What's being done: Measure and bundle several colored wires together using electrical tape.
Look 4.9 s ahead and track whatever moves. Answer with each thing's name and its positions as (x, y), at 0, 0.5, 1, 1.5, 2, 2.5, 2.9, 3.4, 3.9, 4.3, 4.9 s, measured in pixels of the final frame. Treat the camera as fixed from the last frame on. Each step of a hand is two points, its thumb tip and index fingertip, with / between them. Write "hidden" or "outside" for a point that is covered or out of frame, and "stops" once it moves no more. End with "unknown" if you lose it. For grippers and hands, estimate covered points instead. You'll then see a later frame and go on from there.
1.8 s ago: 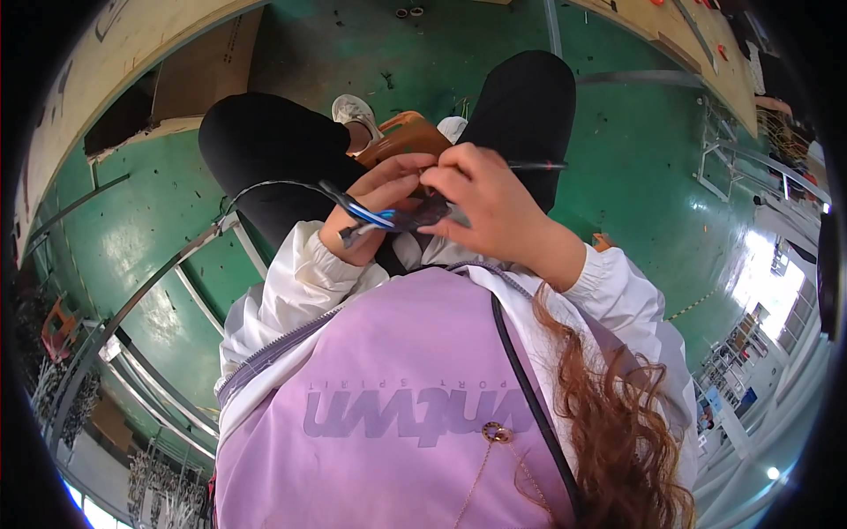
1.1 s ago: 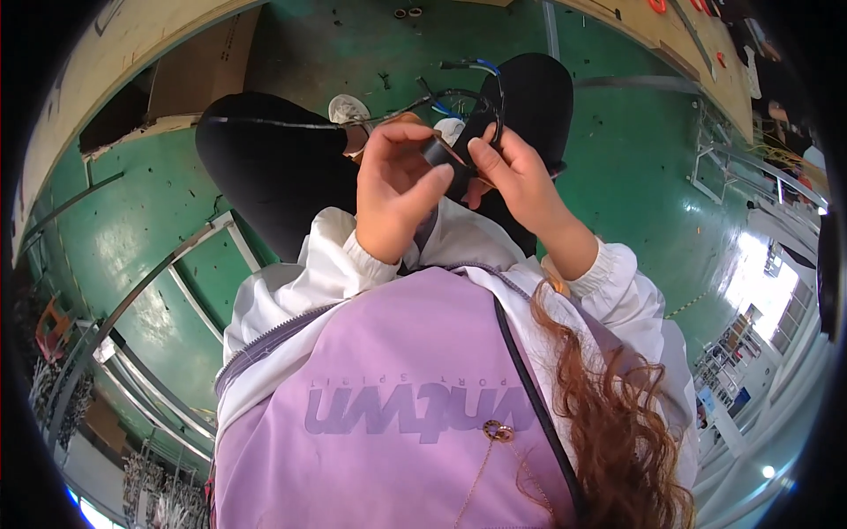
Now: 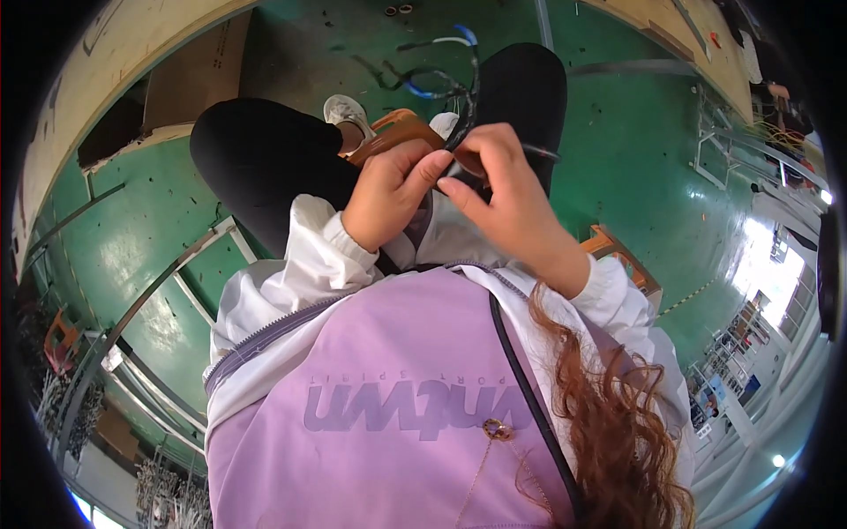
black cable harness with colored wires: (459, 135) (464, 164) (438, 137) (442, 128) (472, 146) (399, 121) (385, 151) (345, 147) (364, 145) (371, 145) (365, 131)
black electrical tape roll: (467, 163) (475, 146) (412, 159) (458, 170) (442, 171) (460, 134) (412, 123) (361, 114) (372, 160) (390, 171) (401, 142)
left hand: (446, 157)/(438, 171) (448, 197)/(424, 199) (441, 178)/(453, 145) (428, 177)/(428, 140) (455, 172)/(450, 161) (411, 130)/(405, 127) (389, 168)/(387, 146) (344, 156)/(341, 144) (351, 128)/(362, 133) (369, 150)/(364, 143) (366, 135)/(362, 139)
right hand: (448, 185)/(467, 150) (476, 164)/(482, 148) (449, 155)/(430, 151) (435, 184)/(462, 153) (459, 176)/(470, 158) (441, 142)/(467, 123) (393, 139)/(399, 131) (356, 113)/(360, 106) (365, 197)/(358, 138) (391, 203)/(377, 173) (377, 142)/(376, 123)

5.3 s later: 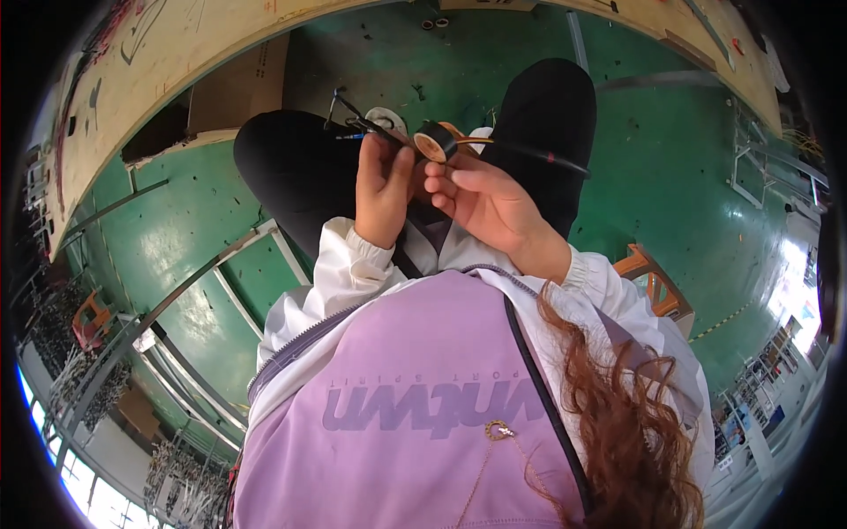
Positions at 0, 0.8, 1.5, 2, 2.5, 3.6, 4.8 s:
black cable harness with colored wires: (404, 145) (436, 162) (421, 168) (410, 164) (402, 164) (436, 133) (410, 151)
black electrical tape roll: (435, 142) (418, 155) (416, 150) (416, 147) hidden (434, 163) hidden
left hand: (408, 153)/(403, 145) (411, 161)/(408, 156) (398, 139)/(401, 146) (397, 140)/(412, 141) (407, 176)/(398, 149) (417, 131)/(414, 143) (426, 162)/(402, 141)
right hand: (461, 154)/(440, 162) (491, 170)/(492, 155) (444, 182)/(444, 166) (436, 168)/(431, 144) (425, 176)/(425, 151) (416, 185)/(417, 168) (418, 140)/(432, 140)

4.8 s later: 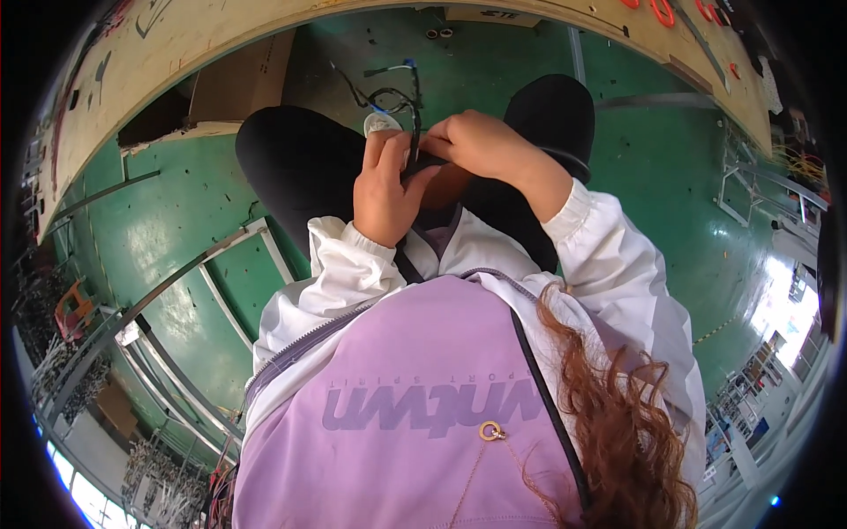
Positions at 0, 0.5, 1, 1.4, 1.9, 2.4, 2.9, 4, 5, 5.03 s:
black cable harness with colored wires: (417, 156) (446, 142) (417, 123) (413, 134) (414, 149) (473, 162) (482, 159) (471, 127) (480, 131) (476, 122)
steel ruler: (704, 42) (704, 42) (704, 42) (704, 42) (704, 42) (704, 42) outside (510, 164) (707, 38) (705, 28)
left hand: (432, 167)/(411, 145) (422, 153)/(413, 146) (403, 130)/(402, 144) (371, 142)/(373, 154) (430, 174)/(418, 187) (445, 148)/(446, 158) (441, 144)/(454, 120) (452, 92)/(463, 80) (427, 97)/(410, 21) (409, 74)/outside
right hand: (426, 145)/(438, 147) (440, 143)/(429, 149) (514, 99)/(515, 109) (576, 152)/(583, 122) (420, 114)/(406, 98) (454, 87)/(459, 66) (712, 61)/(716, 58) (545, 270)/(557, 275) (724, 79)/(730, 86) (728, 68)/(735, 74)

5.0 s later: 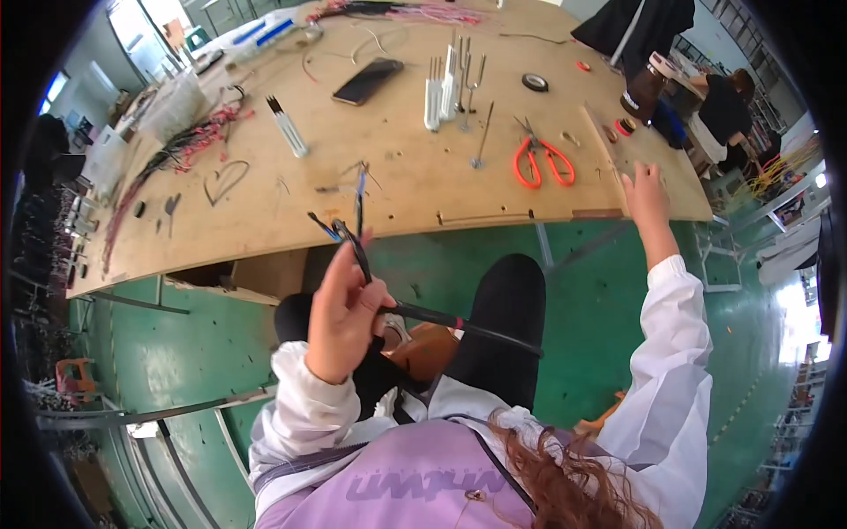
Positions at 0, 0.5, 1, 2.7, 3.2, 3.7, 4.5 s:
black cable harness with colored wires: (421, 313) (451, 51) (440, 127) (290, 238) (291, 278) (287, 307) (294, 303)
steel ruler: (603, 148) (608, 178) stops
left hand: (381, 289)/(366, 235) (433, 32)/(426, 17) (388, 84)/(390, 84) (420, 387)/(419, 386) (424, 379)/(420, 377) (384, 393)/(377, 386) (412, 335)/(429, 341)
right hand: (629, 172)/(636, 172) (495, 100)/(492, 127) (457, 248)/(461, 244) (534, 166)/(545, 164) (452, 307)/(443, 301) (425, 334)/(415, 344) (418, 355)/(407, 386)

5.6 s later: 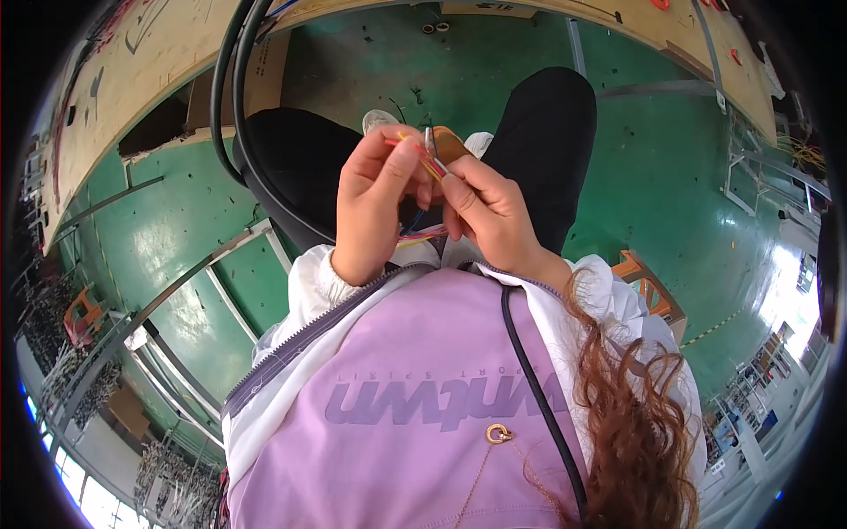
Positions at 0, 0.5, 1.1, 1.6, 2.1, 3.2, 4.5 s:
black cable harness with colored wires: (241, 132) (242, 133) (242, 132) (243, 136) (242, 138) (242, 137) outside
left hand: (400, 140)/(417, 145) (433, 165)/(439, 165) (423, 155)/(432, 158) (430, 164)/(435, 164) (433, 168)/(437, 169) (416, 158)/(427, 164) (394, 105)/(412, 131)
right hand: (445, 183)/(440, 203) (456, 175)/(448, 199) (457, 176)/(452, 200) (450, 178)/(445, 199) (448, 175)/(446, 200) (449, 175)/(447, 200) outside

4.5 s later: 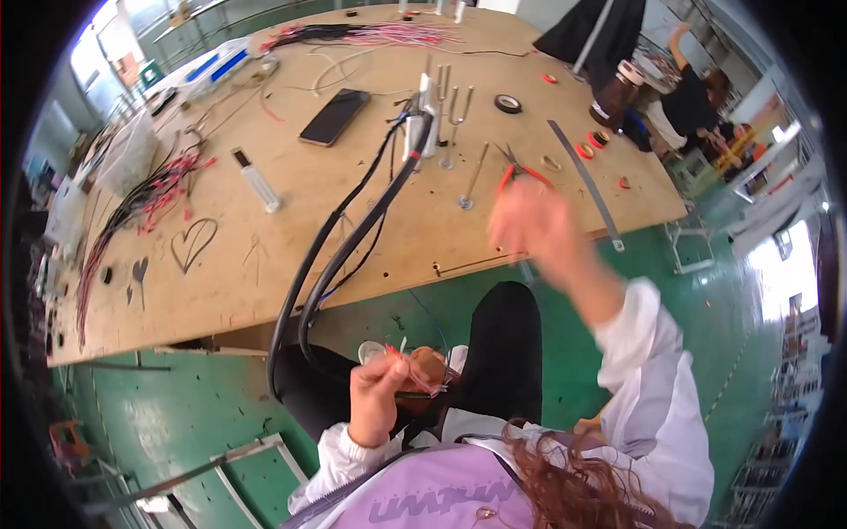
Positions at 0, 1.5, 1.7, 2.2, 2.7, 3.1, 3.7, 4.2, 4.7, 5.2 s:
black cable harness with colored wires: (337, 262) (383, 232) (379, 237) (393, 237) (355, 251) (344, 317) (346, 344) (342, 353) (342, 353) (355, 352)
red and white wire pair: (474, 53) (474, 53) (456, 49) (484, 128) (522, 303) (528, 352) (490, 374) (482, 378) (483, 377) (438, 358)
left hand: (408, 364)/(421, 378) (489, 262)/(501, 248) (504, 249)/(499, 249) (501, 257)/(504, 251) (496, 256)/(510, 265) (494, 346)/(498, 354) (481, 374)/(492, 389) (474, 385)/(489, 395) (475, 388)/(485, 399) (424, 372)/(440, 391)
right hand: (507, 224)/(501, 232) (500, 77)/(501, 73) (510, 78)/(508, 71) (511, 52)/(509, 45) (543, 356)/(542, 347) (531, 353)/(521, 342) (493, 375)/(498, 364) (486, 375)/(495, 365) (485, 382)/(489, 362) (491, 329)/(482, 337)

